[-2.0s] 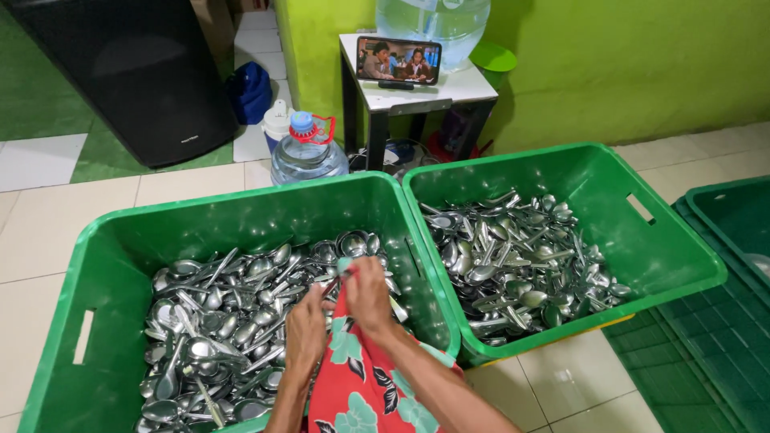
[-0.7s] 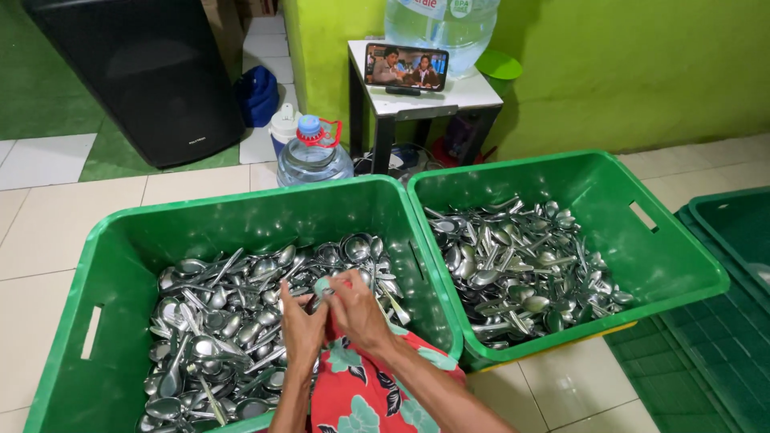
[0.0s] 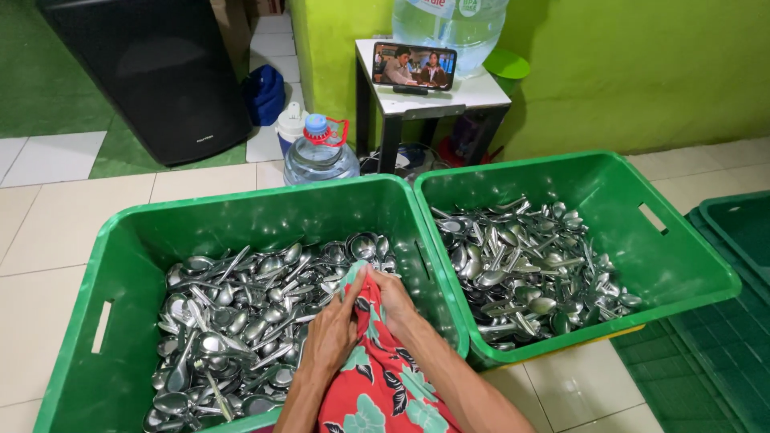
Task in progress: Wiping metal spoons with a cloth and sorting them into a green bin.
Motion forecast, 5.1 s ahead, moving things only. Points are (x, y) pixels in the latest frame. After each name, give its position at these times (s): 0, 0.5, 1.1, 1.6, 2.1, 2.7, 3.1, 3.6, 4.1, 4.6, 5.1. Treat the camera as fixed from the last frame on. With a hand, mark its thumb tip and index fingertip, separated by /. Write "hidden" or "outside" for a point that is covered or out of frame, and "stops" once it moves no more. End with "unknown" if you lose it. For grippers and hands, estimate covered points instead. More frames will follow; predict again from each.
red floral cloth: (375, 367) (374, 376) (367, 365) (370, 391) (371, 378) (369, 357) (369, 369) (373, 384) (371, 383) (371, 395) (373, 383)
short metal soup spoon: (330, 296) (338, 293) (336, 287) (336, 290) (336, 293) (337, 280) (323, 277) (306, 298) (333, 287) (320, 278) (309, 299)
left hand: (353, 317)/(361, 271) (337, 314)/(310, 272) (327, 292)/(325, 285) (320, 287)/(331, 305) (332, 310)/(325, 292) (332, 296)/(331, 302) (324, 291)/(314, 289) (304, 288)/(320, 279) (318, 284)/(341, 305) (303, 283)/(326, 272) (297, 287)/(309, 283)
right hand: (367, 271)/(360, 280) (357, 280)/(355, 271) (366, 274)/(368, 261) (338, 310)/(334, 302) (356, 277)/(356, 267) (373, 271)/(373, 258) (344, 295)/(338, 278) (336, 311)/(339, 318) (343, 285)/(344, 273) (329, 316)/(318, 306) (344, 303)/(337, 300)

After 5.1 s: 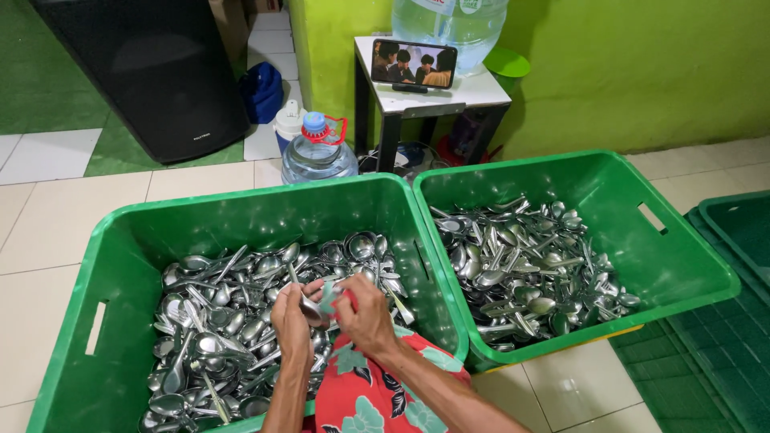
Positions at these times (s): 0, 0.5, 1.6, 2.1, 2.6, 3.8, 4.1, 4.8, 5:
short metal soup spoon: (306, 301) (334, 310) hidden (319, 280) (316, 280) (327, 290) (320, 316) (452, 296) (496, 289)
left hand: (293, 288)/(305, 284) (323, 294)/(333, 281) (329, 288)/(334, 273) (303, 285)/(314, 270) (308, 286)/(314, 271) (316, 299)/(329, 310) (313, 321)/(315, 332) (301, 286)/(303, 281) (256, 299)/(257, 295)
right hand: (341, 304)/(334, 301) (340, 293)/(333, 280) (345, 283)/(344, 276) (327, 312)/(314, 298) (329, 315)/(319, 308) (351, 287)/(354, 280) (362, 274)/(360, 268) (346, 318)/(345, 304) (349, 304)/(342, 291)

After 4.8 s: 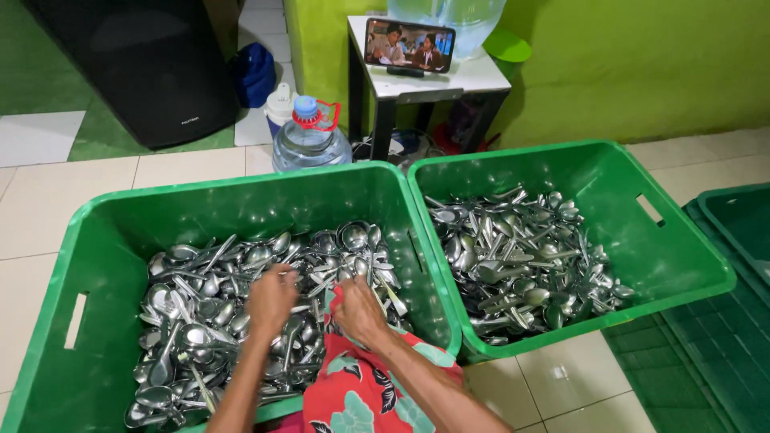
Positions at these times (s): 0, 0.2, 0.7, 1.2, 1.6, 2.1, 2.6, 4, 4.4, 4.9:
red floral cloth: (361, 379) (360, 371) (366, 355) (364, 367) (358, 376) (360, 374) (362, 369) (358, 360) (362, 367) (361, 358)
short metal soup spoon: (449, 287) (494, 281) stops
long metal spoon: hidden hidden hidden (236, 260) (266, 264) (305, 268) (322, 290) (324, 292) (330, 299) (328, 290)
left hand: (295, 276)/(297, 271) (249, 287)/(251, 284) (250, 279)/(251, 276) (235, 267)/(228, 268) (270, 310)/(272, 299) (293, 307)/(305, 308) (312, 306)/(317, 316) (306, 305)/(316, 318) (320, 310)/(320, 316) (325, 307)/(321, 308)
right hand: (340, 308)/(340, 294) (343, 294)/(337, 282) (340, 301)/(344, 271) (338, 304)/(338, 293) (342, 299)/(339, 291) (351, 276)/(350, 269) (336, 270)/(333, 266) (353, 261)/(348, 249) (339, 268)/(335, 263) (355, 251)/(345, 269)

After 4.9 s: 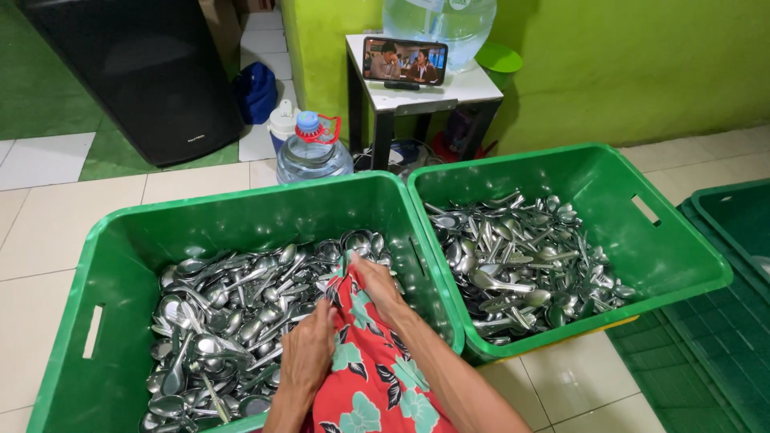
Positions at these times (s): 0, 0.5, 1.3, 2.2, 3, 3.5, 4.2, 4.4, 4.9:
red floral cloth: (367, 361) (370, 367) (367, 382) (369, 387) (364, 379) (362, 383) (366, 378) (367, 379) (365, 366)
long metal spoon: (333, 295) (355, 286) (334, 324) (274, 297) (296, 303) (273, 312) (301, 275) (321, 277) (318, 279)
left hand: (330, 311)/(326, 312) (369, 341)/(330, 287) (314, 264)/(318, 254) (241, 276)/(256, 282) (303, 289)/(301, 301) (253, 289)/(261, 297) (294, 295)/(311, 289) (310, 303)/(322, 317) (310, 304)/(322, 305)
right hand: (358, 256)/(349, 274) (366, 268)/(361, 272) (319, 294)/(328, 305) (322, 327)/(313, 314) (314, 306)/(305, 294) (310, 325)/(318, 326) (327, 291)/(314, 273) (322, 293)/(320, 285) (349, 270)/(350, 259)

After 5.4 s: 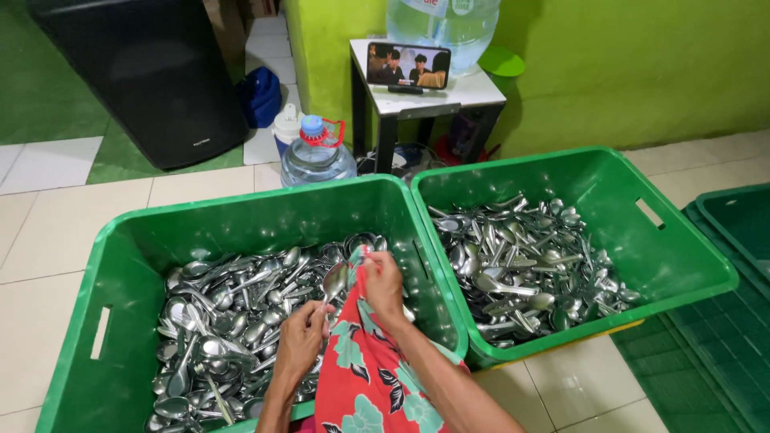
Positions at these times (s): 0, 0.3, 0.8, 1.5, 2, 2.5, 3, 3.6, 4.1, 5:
red floral cloth: (367, 361) (370, 360) (369, 372) (367, 388) (369, 371) (369, 396) (363, 395) (368, 383) stops
long metal spoon: (333, 289) (335, 286) (336, 282) (318, 318) (253, 308) (290, 318) (260, 310) (321, 276) (317, 289) (344, 278)
left hand: (324, 307)/(334, 313) (331, 307)/(330, 302) (331, 310)/(321, 277) (294, 297)/(303, 284) (248, 307)/(234, 289) (293, 291)/(288, 310) (265, 298)/(268, 297) (310, 305)/(324, 300) (306, 310)/(317, 309) (329, 311)/(336, 297)
right hand: (367, 264)/(364, 259) (358, 257)/(333, 267) (334, 289)/(327, 286) (314, 318)/(334, 327) (355, 271)/(354, 280) (306, 326)/(316, 323) (307, 334)/(320, 331) (330, 293)/(327, 282) (343, 276)/(338, 263) (341, 287)/(335, 281)

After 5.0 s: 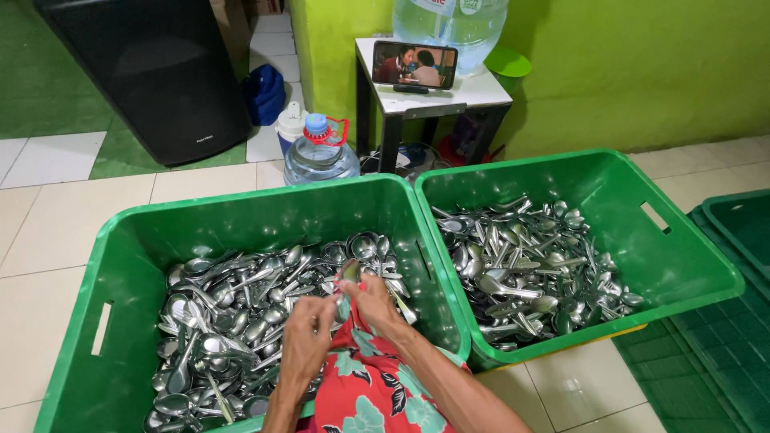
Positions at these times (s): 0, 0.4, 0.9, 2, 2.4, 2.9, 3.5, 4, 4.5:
red floral cloth: (371, 379) (370, 388) (372, 397) (372, 395) (386, 402) (371, 383) (377, 368) (375, 369) (363, 369)
long metal spoon: (348, 278) (311, 319) (294, 296) (269, 314) (402, 252) (534, 306) hidden hidden hidden
left hand: (334, 311)/(340, 297) (298, 291)/(312, 276) (285, 291)/(301, 283) (236, 301)/(229, 302) (345, 259)/(347, 243) (278, 280)/(283, 272) (253, 288)/(244, 300) (253, 299)/(252, 311) (285, 313)/(296, 304)
right hand: (346, 287)/(339, 280) (320, 302)/(316, 307) (313, 339)/(300, 319) (312, 333)/(328, 331) (345, 349)/(352, 349) (358, 303)/(353, 291) (336, 315)/(340, 314) (334, 314)/(341, 307) (343, 278)/(346, 282)

